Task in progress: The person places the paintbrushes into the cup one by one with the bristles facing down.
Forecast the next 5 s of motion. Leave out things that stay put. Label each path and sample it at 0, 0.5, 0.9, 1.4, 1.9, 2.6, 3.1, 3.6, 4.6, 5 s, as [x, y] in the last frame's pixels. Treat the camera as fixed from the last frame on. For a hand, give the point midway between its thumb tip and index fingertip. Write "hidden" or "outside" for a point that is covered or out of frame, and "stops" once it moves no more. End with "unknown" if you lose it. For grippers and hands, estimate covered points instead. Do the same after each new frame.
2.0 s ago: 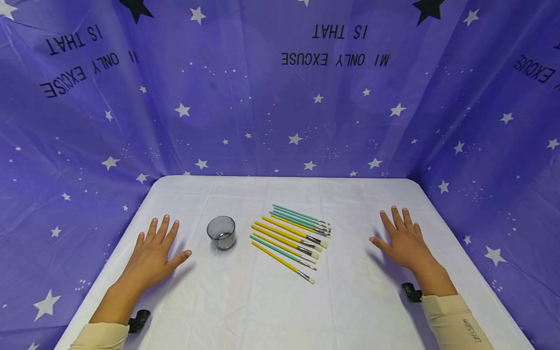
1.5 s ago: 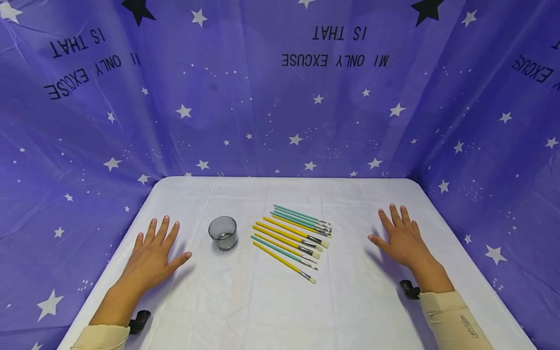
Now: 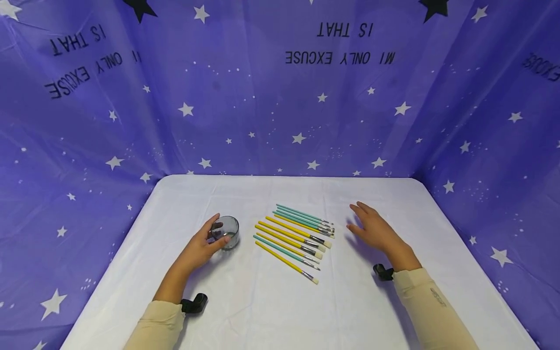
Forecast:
teal paintbrush: [304, 214] [304, 214] [304, 214] [304, 214] [304, 214] [304, 214] [301, 214] [301, 212] [295, 204] [287, 206]
right hand: [351, 216] [331, 210] [315, 206] [298, 202] [287, 201] [280, 205] [279, 207] [280, 204] [276, 183] [270, 178]

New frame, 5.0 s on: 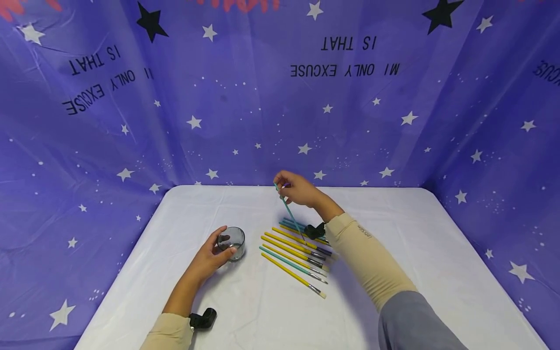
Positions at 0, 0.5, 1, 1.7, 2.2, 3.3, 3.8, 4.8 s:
teal paintbrush: [292, 216] [278, 213] [261, 204] [239, 213] [229, 223] stops
right hand: [276, 188] [272, 181] [266, 174] [243, 183] [230, 196] [245, 206] [273, 205] [287, 218]

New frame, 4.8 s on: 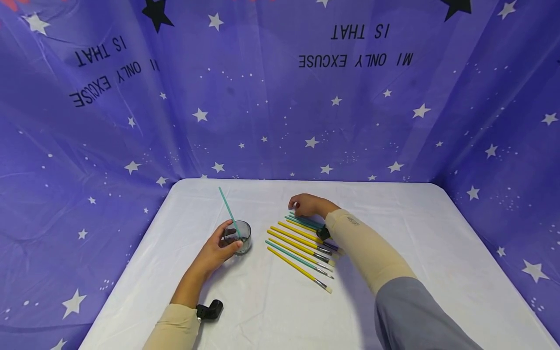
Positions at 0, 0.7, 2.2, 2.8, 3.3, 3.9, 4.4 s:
teal paintbrush: [315, 223] [315, 222] [315, 217] [304, 215] [294, 215] [278, 207] [264, 193]
right hand: [293, 213] [294, 214] [293, 202] [286, 193] [282, 184] [276, 172] [268, 163]

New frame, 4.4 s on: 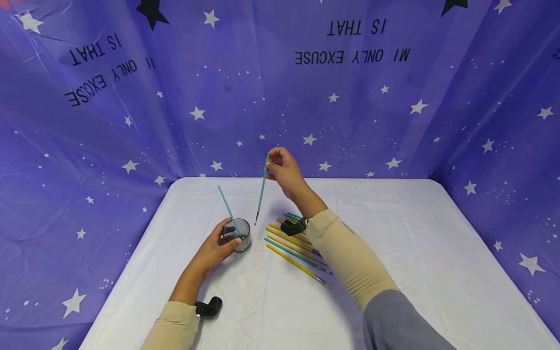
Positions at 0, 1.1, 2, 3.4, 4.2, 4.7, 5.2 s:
teal paintbrush: [262, 191] [241, 212] [240, 213] stops
right hand: [266, 160] [242, 185] [238, 187] [259, 196] [286, 207] [290, 214] [291, 215]

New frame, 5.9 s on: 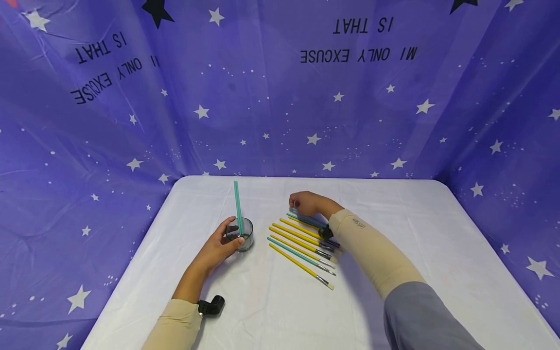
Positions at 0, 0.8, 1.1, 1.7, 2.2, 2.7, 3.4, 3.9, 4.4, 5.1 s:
teal paintbrush: [316, 220] [314, 214] [308, 211] [294, 209] [284, 206] [274, 199] [252, 196] [244, 209] [241, 213] [241, 214]
right hand: [296, 209] [292, 199] [285, 191] [279, 181] [276, 174] [272, 164] [255, 164] [243, 181] [240, 186] [243, 198]

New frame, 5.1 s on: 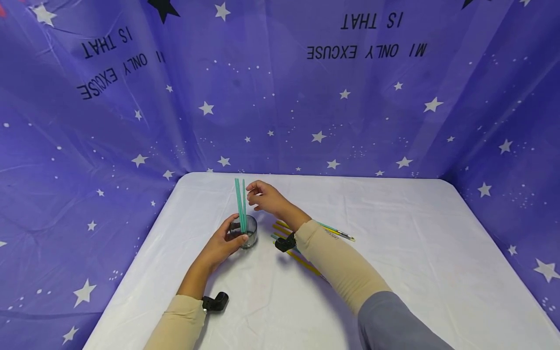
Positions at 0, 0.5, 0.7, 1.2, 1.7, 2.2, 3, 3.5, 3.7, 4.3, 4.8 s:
teal paintbrush: [323, 226] [323, 226] [323, 226] [323, 226] [323, 226] [318, 223] [317, 221] [317, 220] [315, 218] [305, 217] [295, 216]
right hand: [247, 195] [277, 204] [285, 205] [292, 210] [294, 213] [296, 213] [297, 208] [295, 202] [293, 200] [287, 190] [287, 180]

